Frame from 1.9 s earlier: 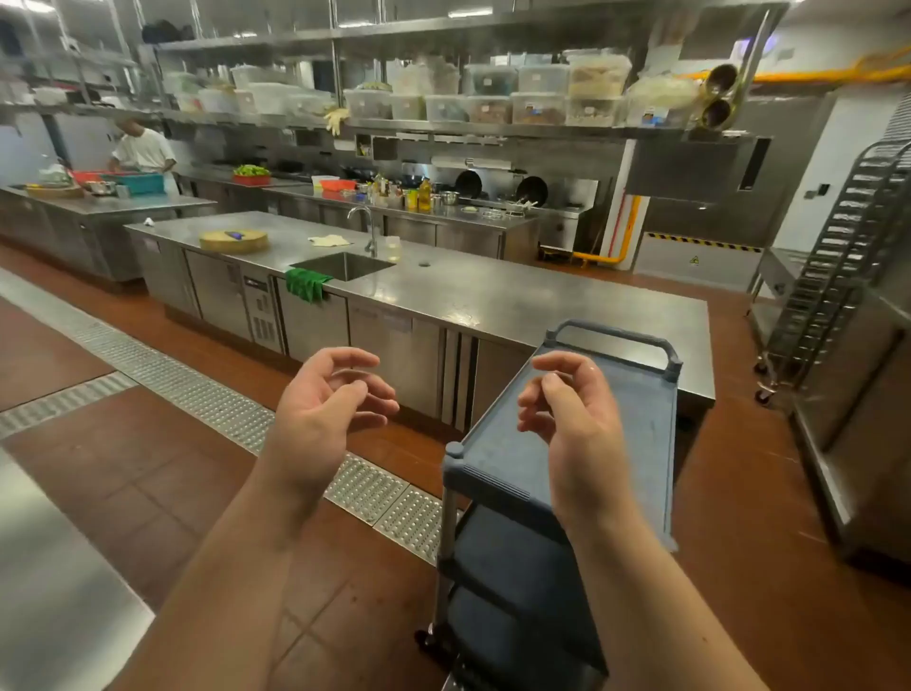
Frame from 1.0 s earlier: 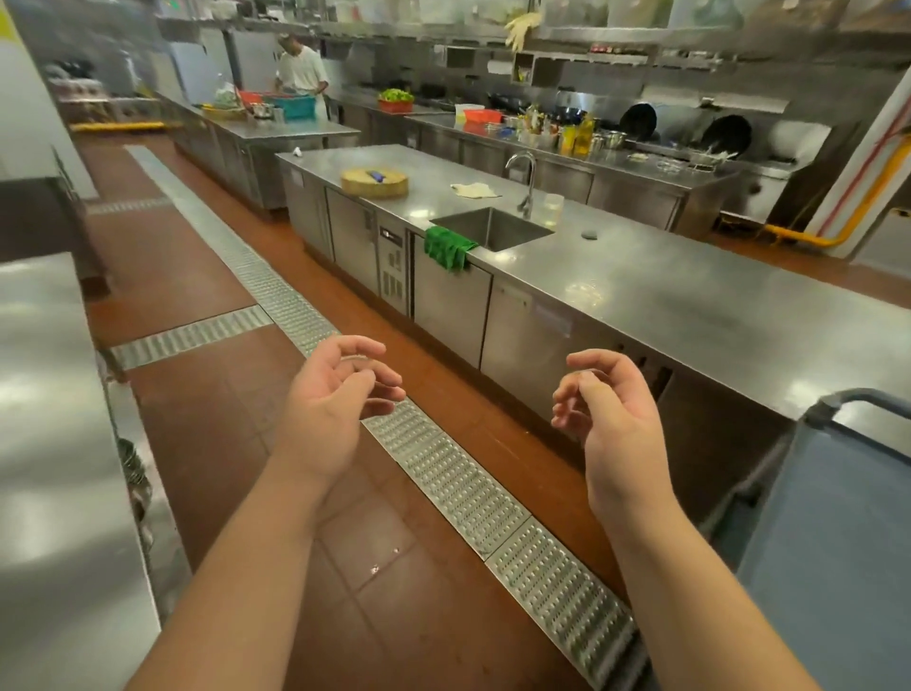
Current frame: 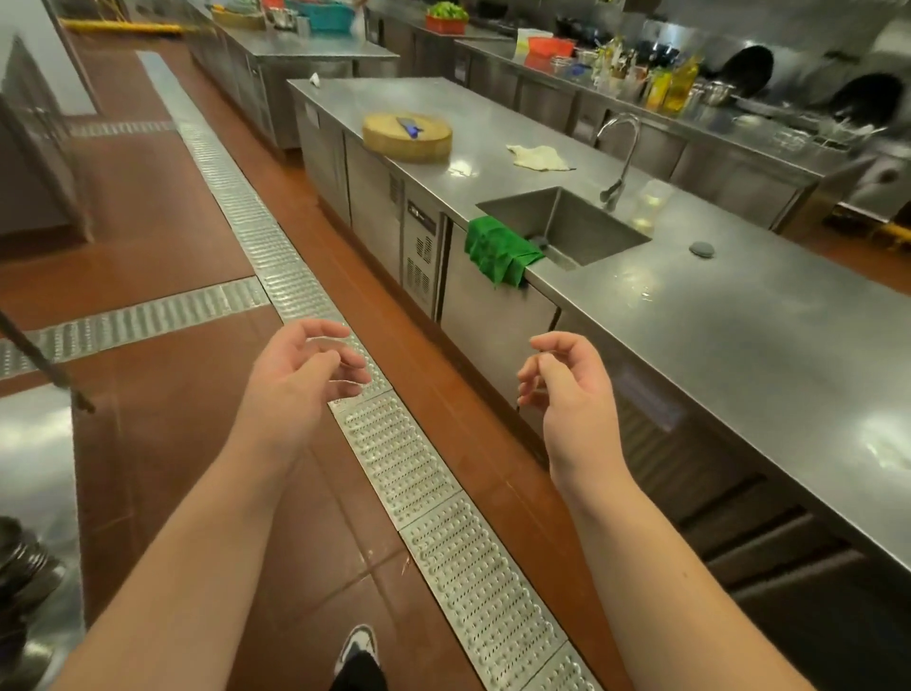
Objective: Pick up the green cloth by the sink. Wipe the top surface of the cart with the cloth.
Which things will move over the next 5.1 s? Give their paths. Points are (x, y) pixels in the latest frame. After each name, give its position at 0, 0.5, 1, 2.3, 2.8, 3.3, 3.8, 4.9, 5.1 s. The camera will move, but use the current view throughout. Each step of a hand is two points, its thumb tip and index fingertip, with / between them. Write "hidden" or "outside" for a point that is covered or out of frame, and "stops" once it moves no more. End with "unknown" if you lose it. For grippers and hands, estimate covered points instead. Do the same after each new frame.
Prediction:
green cloth: (500, 249) (500, 249) (500, 249) (504, 244) (515, 228) (538, 248) (497, 356) (685, 496) (740, 584)
left hand: (331, 361)/(350, 336) (400, 211)/(412, 200) (464, 175)/(471, 173) (492, 220)/(490, 223) (506, 199)/(512, 203) (541, 209)/(557, 212) (542, 302)/(560, 302) (795, 466)/(791, 466) (849, 554)/(841, 553)
right hand: (541, 365)/(528, 346) (516, 239)/(510, 228) (543, 208)/(539, 200) (524, 245)/(525, 247) (540, 231)/(547, 226) (532, 256)/(539, 267) (481, 372)/(489, 396) (663, 527)/(671, 520) (735, 641)/(751, 645)

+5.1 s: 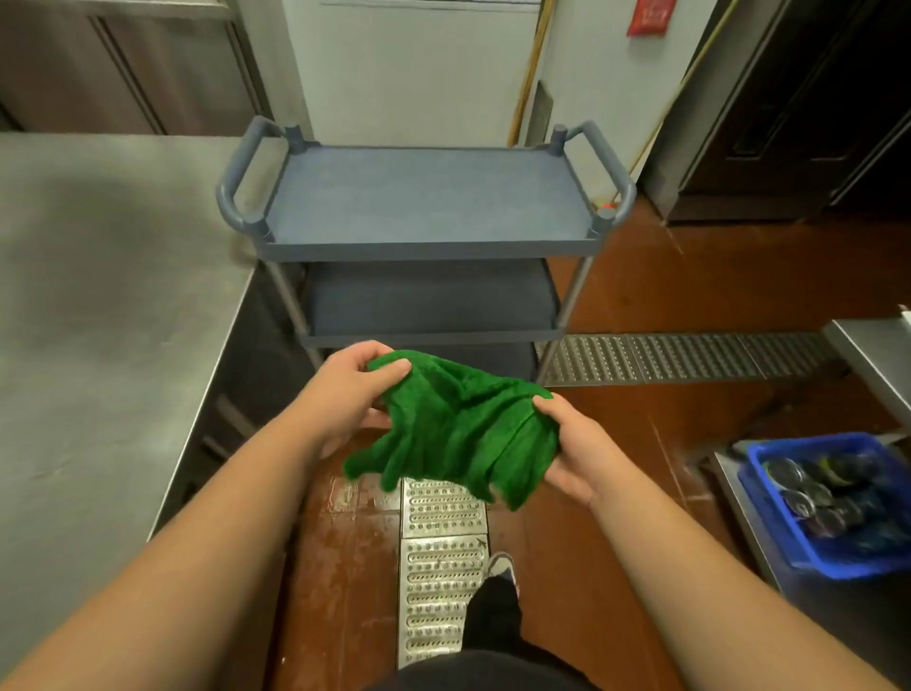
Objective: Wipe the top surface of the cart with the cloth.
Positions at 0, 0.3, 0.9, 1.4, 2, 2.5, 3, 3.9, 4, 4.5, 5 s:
green cloth: (458, 425) (512, 321) (473, 202) (460, 183) (450, 156) (353, 147) (302, 219) (300, 212) (302, 209) (304, 196) (307, 161)
left hand: (411, 366)/(411, 371) (509, 289)/(512, 290) (451, 168)/(492, 193) (389, 171)/(398, 170) (380, 169)/(382, 166) (278, 194)/(288, 185) (290, 246)/(296, 242) (306, 232)/(312, 242) (305, 234)/(309, 241) (311, 231)/(294, 225) (313, 231)/(292, 219)
right hand: (532, 401)/(516, 394) (538, 296)/(511, 293) (472, 198)/(466, 205) (470, 177)/(460, 174) (465, 163)/(448, 145) (371, 154)/(348, 142) (333, 237)/(293, 233) (306, 231)/(281, 219) (306, 224)/(281, 211) (306, 210)/(286, 197) (308, 172)/(289, 161)

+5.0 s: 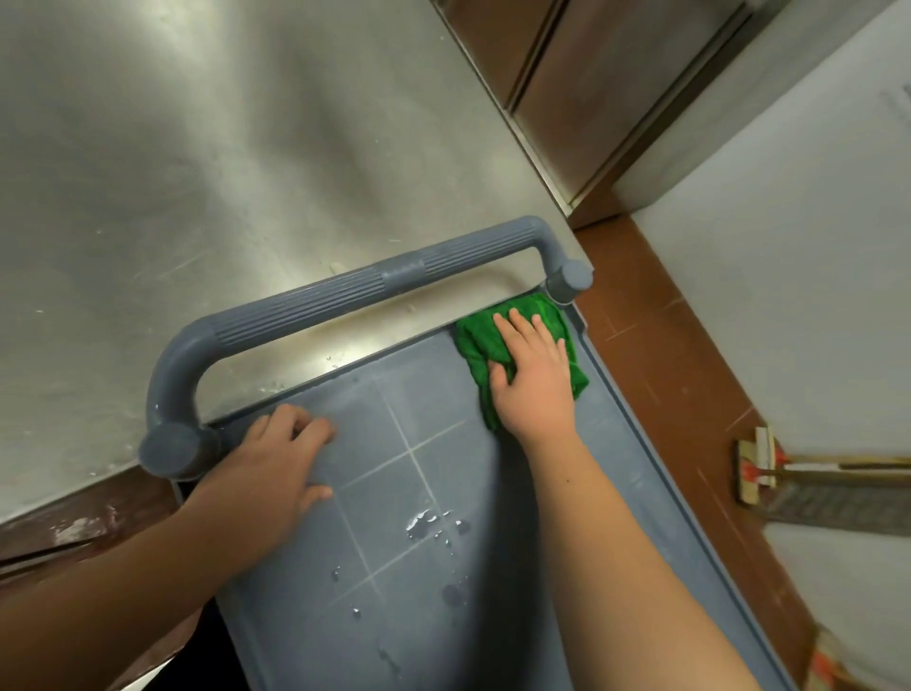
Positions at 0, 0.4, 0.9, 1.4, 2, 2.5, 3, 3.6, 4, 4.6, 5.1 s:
green cloth: (518, 350) (457, 385) (515, 386) (381, 516) (381, 534) (452, 522) (449, 573) outside (630, 485) outside (577, 552)
left hand: (328, 502)/(331, 444) (326, 499)/(324, 443) (320, 501)/(307, 462) (301, 480)/(307, 456) (436, 444)/(473, 409) (434, 447)/(469, 407) (447, 490)/(492, 441) (442, 493)/(484, 444) (442, 494)/(483, 447) (439, 496)/(480, 448) (451, 484)/(492, 436)
right hand: (496, 367)/(498, 316) (438, 425)/(425, 369) (499, 417)/(495, 363) (352, 588)/(336, 514) (364, 595)/(345, 537) (435, 586)/(423, 515) (448, 641)/(425, 578) outside (619, 536)/(616, 480) outside (553, 597)/(544, 534)

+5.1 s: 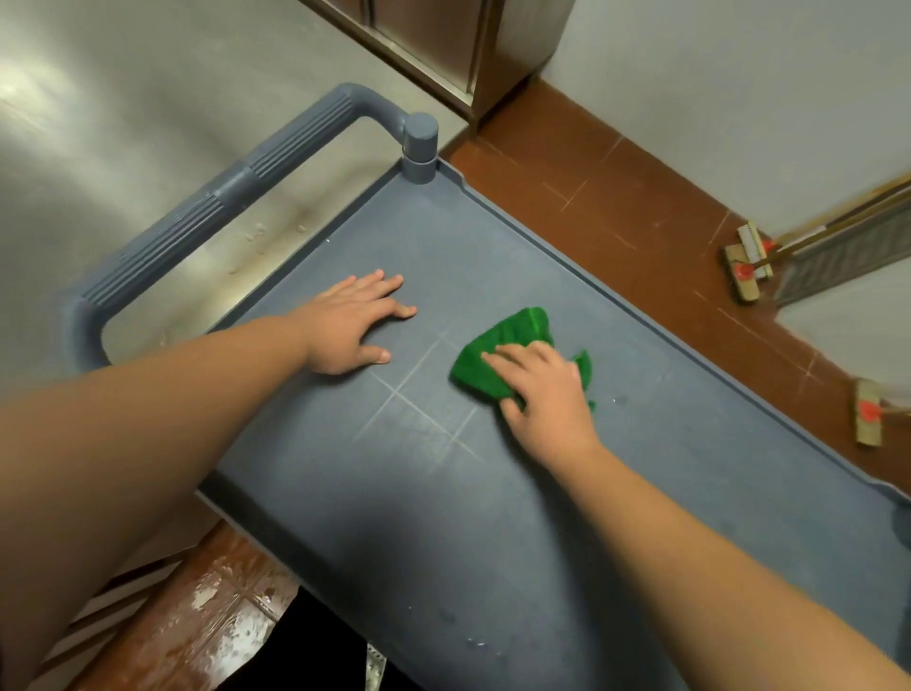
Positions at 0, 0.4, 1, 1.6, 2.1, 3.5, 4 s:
green cloth: (515, 358) (474, 493) (609, 364) (644, 423) (600, 545) (616, 476) (567, 538)
left hand: (391, 353)/(413, 301) (390, 353)/(411, 302) (508, 412)/(527, 340) (542, 455)/(571, 391) stops
right hand: (507, 401)/(484, 357) (480, 534)/(444, 501) (600, 405)/(576, 363) (641, 464)/(618, 417) (605, 602)/(567, 550) (596, 519)/(578, 464) (578, 582)/(542, 540)

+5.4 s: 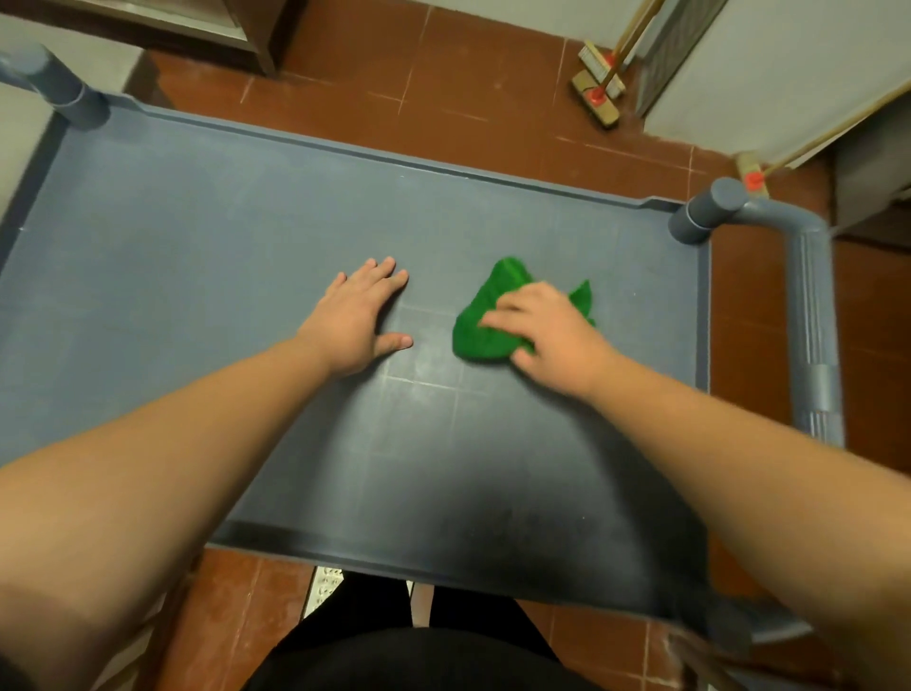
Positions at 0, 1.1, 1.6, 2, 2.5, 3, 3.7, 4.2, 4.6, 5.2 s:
green cloth: (510, 312) (482, 532) (536, 534) (583, 415) (593, 230) (598, 506) (641, 474) (590, 448) (690, 468) (639, 497)
left hand: (409, 336)/(400, 267) (409, 338)/(400, 270) (524, 430)/(527, 341) (520, 437)/(527, 343) (522, 436)/(526, 343) (525, 442)/(528, 350) (564, 427)/(588, 414) (609, 438)/(615, 428) (626, 491)/(710, 456) (619, 561)/(668, 557)
right hand: (518, 349)/(487, 322) (489, 589)/(447, 544) (548, 590)/(505, 541) (593, 447)/(560, 422) (614, 256)/(583, 232) (604, 533)/(564, 514) (632, 465)/(674, 444) (598, 473)/(618, 422) (619, 610)/(631, 549) (575, 606)/(569, 607)

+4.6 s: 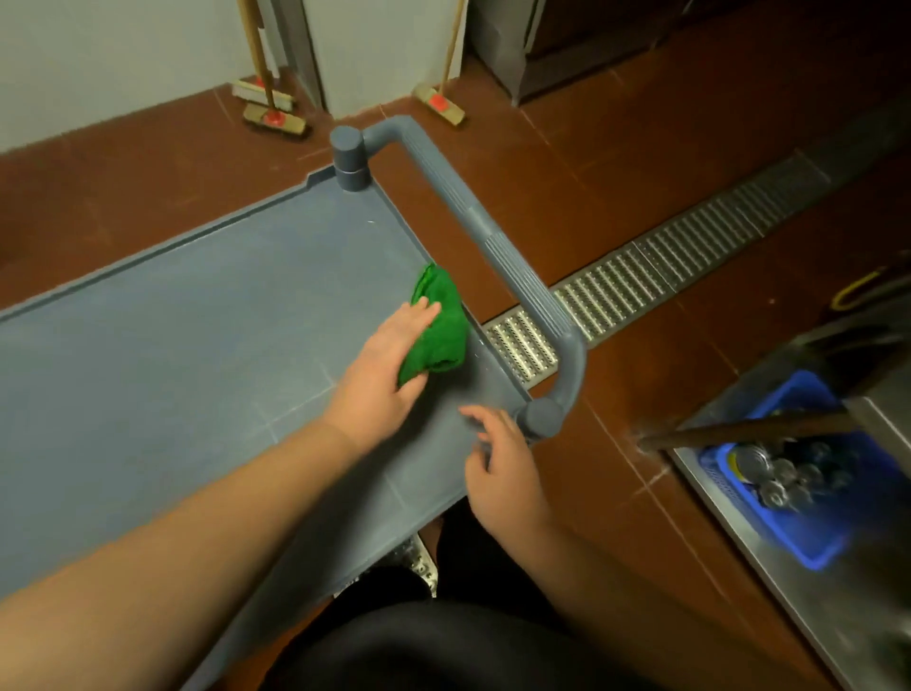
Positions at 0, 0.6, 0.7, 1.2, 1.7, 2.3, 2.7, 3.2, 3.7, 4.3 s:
green cloth: (436, 326) (449, 373) (445, 365) (377, 269) (333, 219) (379, 298) (328, 212) (407, 318) (371, 286) (137, 347)
left hand: (418, 376)/(436, 309) (469, 425)/(498, 393) (464, 413)/(493, 382) (406, 303)/(426, 272) (371, 240)/(380, 210) (401, 327)/(430, 313) (367, 225)/(374, 201) (452, 361)/(466, 329) (415, 303)/(423, 279) (121, 376)/(131, 331)
right hand: (479, 455)/(459, 410) (458, 480)/(455, 485) (457, 477)/(454, 482) (454, 444)/(455, 455) (447, 417)/(448, 433) (427, 394)/(423, 390) (425, 392)/(426, 386) (427, 399)/(431, 414) (426, 397)/(429, 409) (298, 396)/(297, 346)

